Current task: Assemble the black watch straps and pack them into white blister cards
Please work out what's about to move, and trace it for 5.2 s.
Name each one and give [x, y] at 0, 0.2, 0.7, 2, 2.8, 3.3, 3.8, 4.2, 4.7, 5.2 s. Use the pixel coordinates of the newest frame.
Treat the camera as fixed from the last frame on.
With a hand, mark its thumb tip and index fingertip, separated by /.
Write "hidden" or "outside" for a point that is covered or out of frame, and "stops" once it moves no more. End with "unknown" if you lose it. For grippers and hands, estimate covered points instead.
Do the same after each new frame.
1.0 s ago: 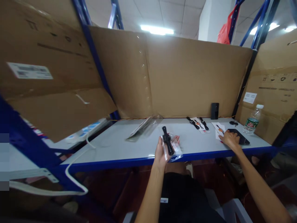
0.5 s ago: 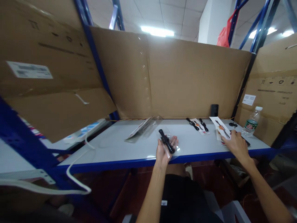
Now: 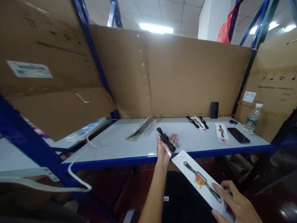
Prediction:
black strap-shaped tool: [166, 139] [166, 139] [166, 139] [163, 131] [161, 128] hidden hidden hidden hidden hidden
white printed backing card: [210, 160] [202, 181] [200, 179] [179, 160] [173, 148] [168, 141] [176, 141] [176, 136] [162, 124] [162, 124]
left hand: [158, 137]/[166, 133] [158, 136]/[166, 133] [159, 135]/[167, 132] [159, 136]/[171, 133] [160, 135]/[174, 134] [158, 136]/[171, 133] [170, 135]/[174, 135] [151, 126]/[148, 121] [146, 125]/[145, 124] [148, 118]/[149, 121]

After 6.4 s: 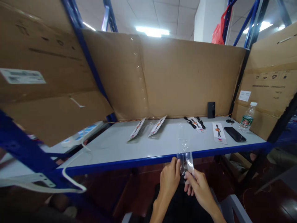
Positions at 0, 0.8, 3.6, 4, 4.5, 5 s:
black strap-shaped tool: [190, 122] [190, 122] [187, 124] [172, 129] [170, 133] [170, 133]
clear plastic blister shell: [185, 160] [182, 160] [172, 135] [171, 139] [174, 138] [174, 138]
left hand: [182, 161]/[180, 166] [177, 161]/[177, 171] [165, 131]/[172, 129] [166, 131]/[172, 129] [168, 133]/[176, 130] [167, 133]/[175, 131]
right hand: [185, 171]/[184, 179] [188, 171]/[191, 179] [190, 127]/[190, 130] [183, 139]/[179, 137] [178, 150]/[170, 140] [177, 149]/[170, 140]

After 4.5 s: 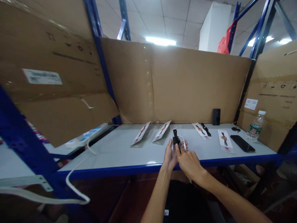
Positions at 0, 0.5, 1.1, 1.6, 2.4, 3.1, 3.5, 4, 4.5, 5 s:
black strap-shaped tool: [176, 139] [176, 139] [177, 141] [175, 142] [175, 143] [175, 143] [175, 143] [170, 133] [173, 131] hidden
white printed backing card: [225, 140] [225, 140] [225, 140] [225, 140] [223, 137] [201, 193] [199, 194] [180, 153] [180, 156] [177, 145]
right hand: [184, 158]/[176, 146] [183, 157]/[176, 147] [177, 155]/[178, 143] [177, 155]/[176, 148] [224, 145]/[230, 142] outside/[209, 199] outside/[206, 202] [183, 174]/[188, 161] [188, 180]/[186, 172] [182, 159]/[186, 152]

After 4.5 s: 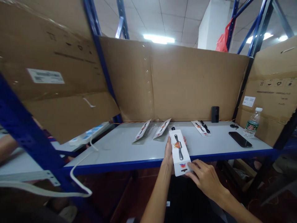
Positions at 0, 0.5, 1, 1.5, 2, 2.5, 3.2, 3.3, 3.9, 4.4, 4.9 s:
black strap-shaped tool: [205, 126] [205, 126] [205, 126] [205, 126] [205, 126] [205, 126] [205, 126] [205, 126] [204, 126] [205, 122] [182, 132]
clear plastic blister shell: hidden hidden hidden hidden hidden hidden [187, 125] [184, 131] [181, 139] [183, 140] [182, 145]
white printed backing card: [180, 152] [177, 142] [184, 143] [177, 137] [167, 131] stops
left hand: [171, 135]/[183, 137] [171, 135]/[181, 135] [178, 135]/[182, 136] [165, 136]/[169, 136] [142, 131]/[140, 129] unknown
right hand: [187, 174]/[186, 166] [182, 155]/[186, 148] [189, 152]/[189, 154] [180, 142]/[181, 144] [190, 144]/[188, 146] [190, 144]/[188, 147] [192, 140]/[193, 147] [191, 142]/[192, 148] [206, 131]/[208, 131] [209, 126]/[209, 128] [193, 141]/[191, 138]

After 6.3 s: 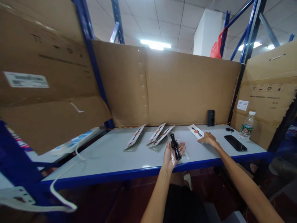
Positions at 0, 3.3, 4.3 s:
clear plastic blister shell: [179, 151] [178, 146] [177, 142]
white printed backing card: [197, 133] [189, 198] [184, 189]
right hand: [198, 143]/[204, 137] outside [193, 203]/outside

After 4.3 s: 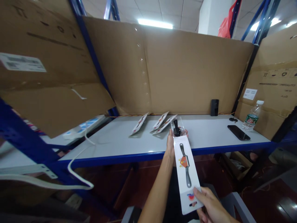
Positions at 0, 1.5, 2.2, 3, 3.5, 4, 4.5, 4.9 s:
white printed backing card: [187, 172] [179, 135] [186, 126] [183, 119] stops
yellow and white blister pack with black tool: [139, 124] [139, 124] [139, 124] [141, 120] [150, 115] [178, 125] [197, 121] [197, 122]
left hand: [172, 128]/[180, 128] [172, 128]/[183, 129] [155, 115]/[157, 115] [142, 121]/[141, 123] [144, 113]/[155, 111] [173, 124]/[181, 125] [197, 123]/[194, 121] [194, 119]/[194, 119]
right hand: [195, 184]/[191, 201] [185, 149]/[185, 155] [189, 137]/[187, 139] [196, 146]/[194, 150] [196, 147]/[194, 150] [184, 148]/[181, 135] [196, 132]/[196, 128] [199, 135]/[200, 130]

